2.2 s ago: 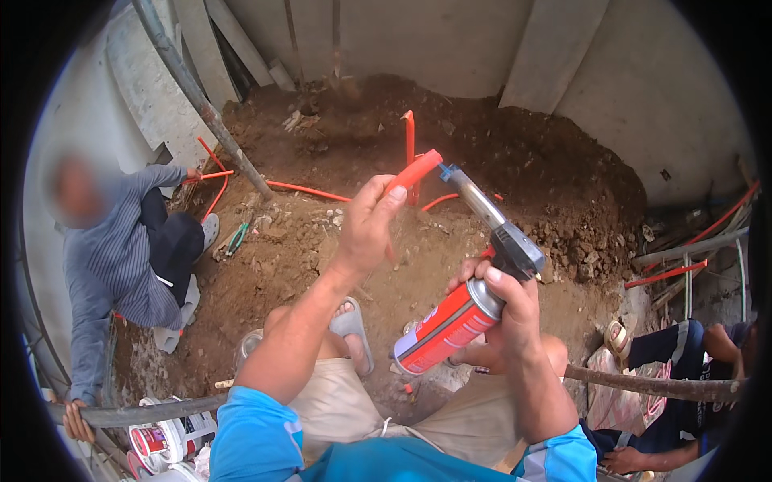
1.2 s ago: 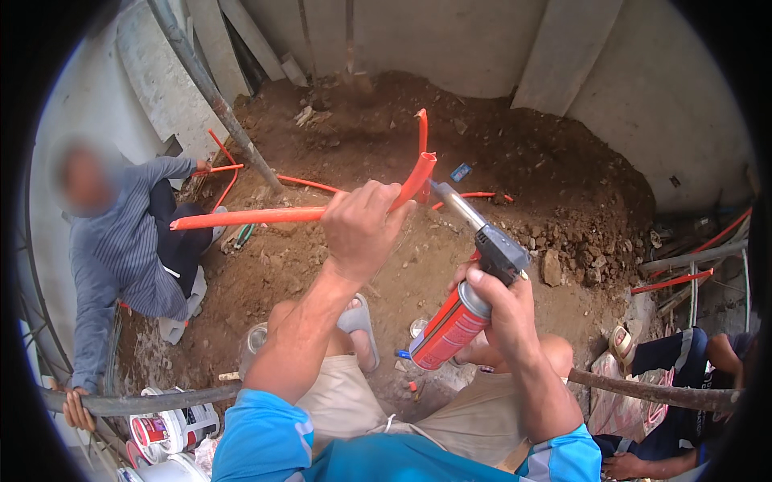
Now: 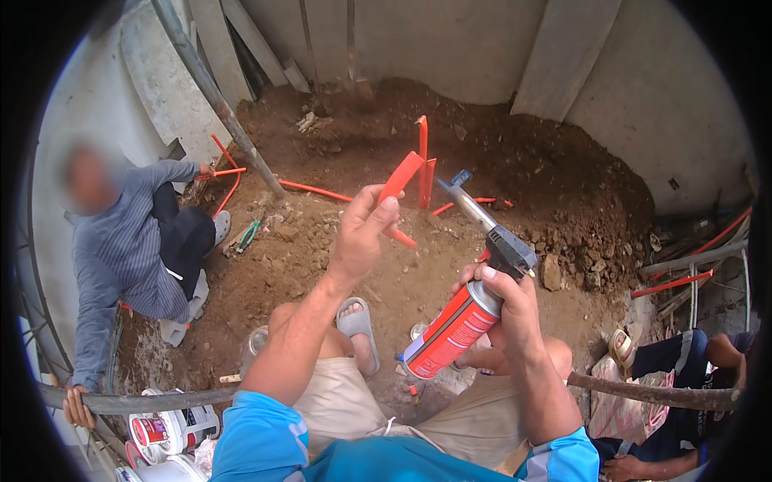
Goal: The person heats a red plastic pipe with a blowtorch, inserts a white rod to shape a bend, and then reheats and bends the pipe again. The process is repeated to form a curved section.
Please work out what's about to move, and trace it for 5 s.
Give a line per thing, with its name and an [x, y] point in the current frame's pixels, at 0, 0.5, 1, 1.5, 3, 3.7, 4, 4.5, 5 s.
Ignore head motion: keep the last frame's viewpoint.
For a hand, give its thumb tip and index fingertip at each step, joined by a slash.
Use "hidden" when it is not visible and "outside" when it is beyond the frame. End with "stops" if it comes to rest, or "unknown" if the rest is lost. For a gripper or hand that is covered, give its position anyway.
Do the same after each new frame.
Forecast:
bent red plastic pipe: [393, 189] [386, 250] [387, 254] [390, 191] [364, 212] [345, 253] [345, 238] [354, 217] [306, 260]
blowtorch with red gas canister: [480, 301] [474, 311] [468, 304] [471, 309] [509, 300] [505, 307] [506, 305] [505, 315] [479, 318]
left hand: [390, 198]/[402, 194] [371, 191]/[388, 188] [369, 192]/[390, 193] [385, 203]/[394, 191] [362, 217]/[373, 202] [359, 208]/[359, 186] [359, 189]/[366, 176] [373, 236]/[369, 235] [397, 247]/[373, 233]
right hand: [484, 272]/[477, 261] [480, 283]/[465, 276] [471, 276]/[462, 269] [475, 280]/[466, 269] [518, 273]/[510, 275] [511, 280]/[505, 265] [515, 277]/[510, 266] [512, 292]/[505, 278] [468, 304]/[467, 289]

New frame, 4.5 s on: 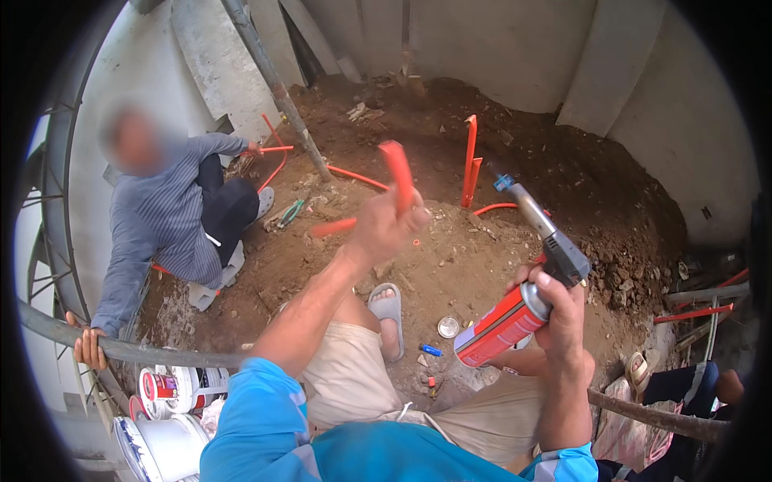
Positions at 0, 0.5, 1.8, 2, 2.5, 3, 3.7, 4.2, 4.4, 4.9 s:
bent red plastic pipe: [404, 193] [352, 230] [330, 236] [332, 235] [336, 228] [384, 232] [315, 188] [331, 206] [321, 206] [302, 199]
blowtorch with red gas canister: [532, 301] [507, 301] [413, 206] [416, 204] [423, 202] [421, 212] [420, 252] stops
left hand: [421, 211]/[416, 212] [439, 227]/[418, 213] [420, 260]/[392, 189] [420, 257]/[394, 186] [423, 250]/[401, 183] [421, 262]/[416, 197] [332, 195]/[330, 181] [333, 182]/[331, 168] [321, 177]/[319, 164] [299, 175]/[290, 160]
right hand: [541, 277]/[536, 265] [500, 285]/[500, 272] [452, 184]/[461, 168] [465, 185]/[468, 178] [479, 184]/[471, 198] [405, 218]/[422, 189] [410, 264]/[421, 246] [412, 273]/[427, 247] [424, 287]/[434, 279] [346, 298]/[354, 300]

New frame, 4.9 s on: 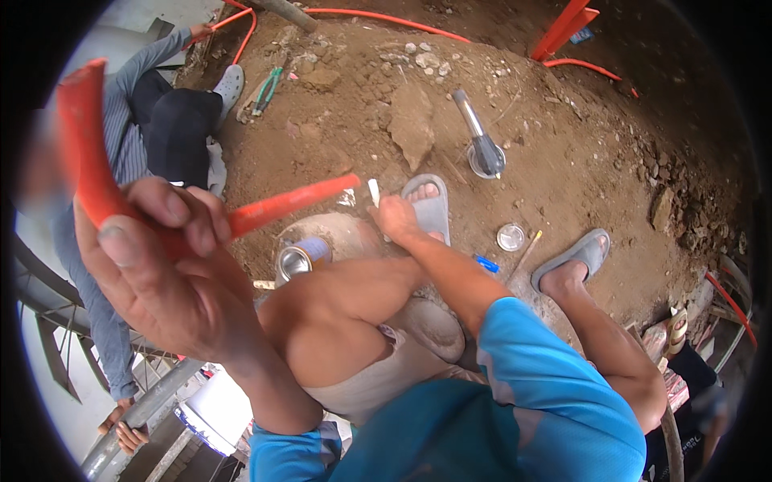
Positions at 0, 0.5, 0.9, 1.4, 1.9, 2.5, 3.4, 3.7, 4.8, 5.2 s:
bent red plastic pipe: [175, 245] [139, 275] outside outside outside [527, 461] [528, 465] [533, 463] [529, 462] [525, 463]
short white rod: [376, 198] [374, 208] [521, 404] hidden hidden outside outside outside outside outside
left hand: [102, 237]/[107, 138] [155, 273]/[112, 189] unknown
right hand: [372, 207]/[383, 205] [391, 208]/[389, 177] [525, 319]/[521, 292] outside/[561, 481] outside/[575, 481] [558, 476]/outside [555, 470]/[568, 480] [558, 470]/[572, 476] [557, 464]/[573, 464] [551, 465]/[567, 474]

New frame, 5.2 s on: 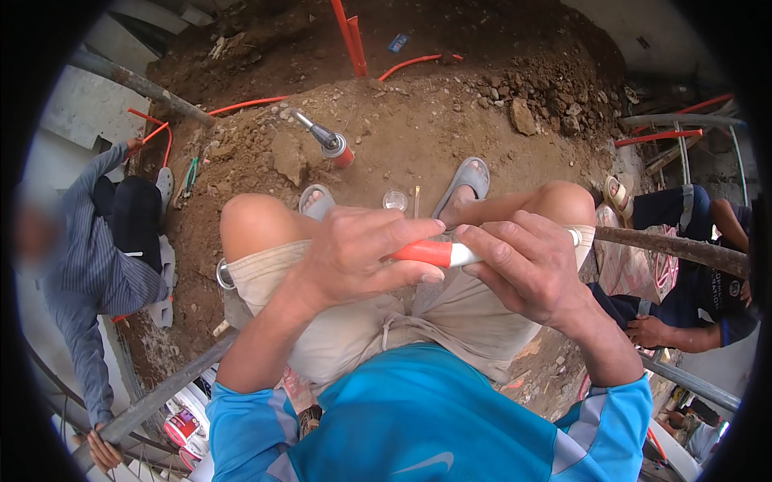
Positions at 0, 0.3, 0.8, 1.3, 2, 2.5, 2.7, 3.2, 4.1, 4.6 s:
bent red plastic pipe: [408, 252] [411, 253] [418, 249] [419, 248] [461, 221] [353, 116] [347, 134] [325, 182] [325, 163] [327, 165]
short white rod: [466, 254] [470, 254] [471, 253] [472, 251] [517, 262] [538, 237] [471, 230] [441, 273] [427, 256] [420, 254]
left hand: [429, 278]/[438, 226] [440, 278]/[441, 225] [445, 276]/[445, 223] [444, 273]/[443, 224] [493, 189]/[491, 108] [341, 96]/[374, 100] [331, 107]/[370, 111] [301, 171]/[328, 149] [313, 168]/[322, 149] [314, 164]/[325, 146]
right hand: [477, 272]/[466, 231] [481, 271]/[472, 232] [478, 270]/[473, 232] [477, 269]/[472, 232] [455, 196]/[442, 227] [423, 235]/[437, 205] [479, 252]/[479, 202] [475, 297]/[454, 265] [450, 277]/[432, 245] [447, 276]/[424, 244]

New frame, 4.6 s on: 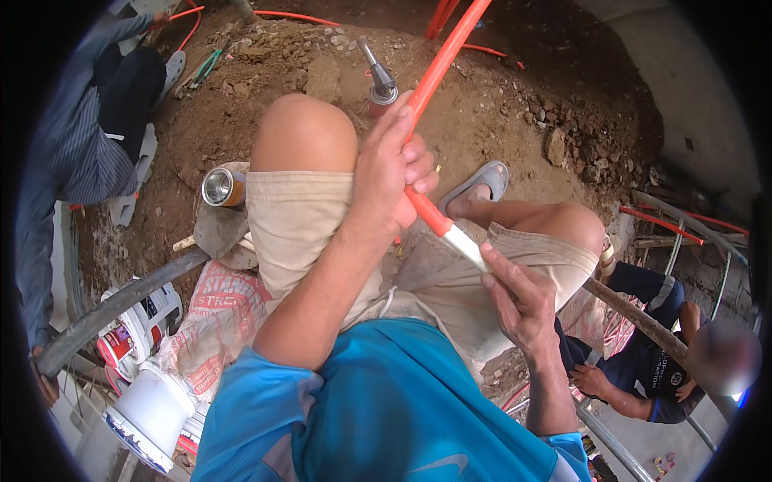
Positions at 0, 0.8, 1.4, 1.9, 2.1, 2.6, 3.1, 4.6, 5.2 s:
bent red plastic pipe: [411, 117] [416, 108] [417, 98] [373, 84] [351, 102] [333, 107] [342, 105] [336, 55] [316, 50]
short white rod: [472, 251] [475, 250] [475, 246] [497, 226] [489, 223] [473, 205] [472, 207] [480, 207] [475, 201]
left hand: [404, 111]/[413, 96] [408, 107]/[416, 89] [407, 102]/[416, 84] [418, 84]/[429, 89] [388, 78]/[404, 112] [364, 57]/[386, 102] [377, 57]/[395, 105] [356, 32]/[395, 70] [320, 53]/[391, 76]
right hand: [485, 280]/[485, 245] [486, 277]/[486, 240] [486, 274]/[487, 238] [507, 264]/[516, 224] [494, 252]/[498, 219] [481, 217]/[474, 198] [478, 220]/[472, 201] [489, 240]/[490, 195] [488, 241]/[490, 205]

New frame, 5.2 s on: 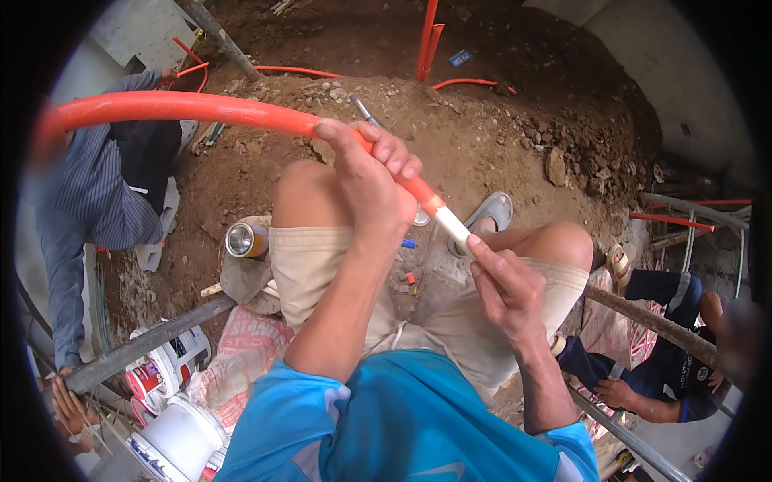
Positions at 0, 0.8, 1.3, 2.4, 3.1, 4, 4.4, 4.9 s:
bent red plastic pipe: [304, 124] [310, 114] [308, 116] [319, 106] [346, 102] [347, 114] [300, 132] [322, 135]
short white rod: [460, 234] [455, 228] [452, 224] [457, 226] [450, 221] [447, 217] [445, 224] [441, 222]
left hand: [307, 128]/[370, 136] [318, 114]/[369, 136] [316, 117]/[368, 136] [325, 111]/[375, 132] [319, 107]/[372, 121] [315, 114]/[365, 120] [305, 123]/[354, 139] [341, 108]/[356, 141]

